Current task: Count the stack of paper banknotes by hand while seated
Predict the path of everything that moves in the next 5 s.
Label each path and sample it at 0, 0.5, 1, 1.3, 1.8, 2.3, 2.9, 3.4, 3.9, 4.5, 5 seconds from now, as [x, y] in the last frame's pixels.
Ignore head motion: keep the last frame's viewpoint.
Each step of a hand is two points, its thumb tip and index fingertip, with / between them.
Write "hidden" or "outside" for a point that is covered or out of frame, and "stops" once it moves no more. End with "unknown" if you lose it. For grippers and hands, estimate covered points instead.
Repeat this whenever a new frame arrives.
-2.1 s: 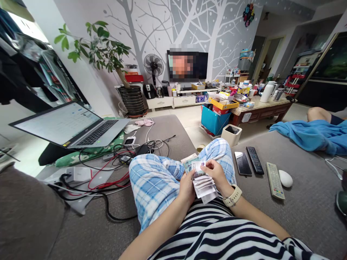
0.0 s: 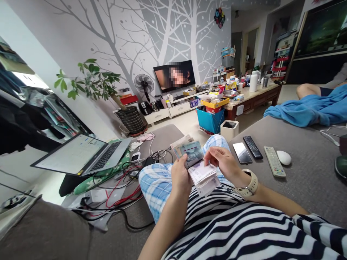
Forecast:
left hand: [188, 154]/[189, 153] [192, 156]/[190, 150] [186, 154]/[191, 152] [188, 155]/[192, 154] [189, 158]/[192, 155] [194, 159]/[194, 158] stops
right hand: [208, 149]/[208, 161] [201, 153]/[207, 144] [204, 150]/[206, 153] [204, 151]/[206, 155] [207, 149]/[207, 158] [204, 153]/[209, 157] [205, 154]/[209, 159] [205, 153]/[208, 158] stops

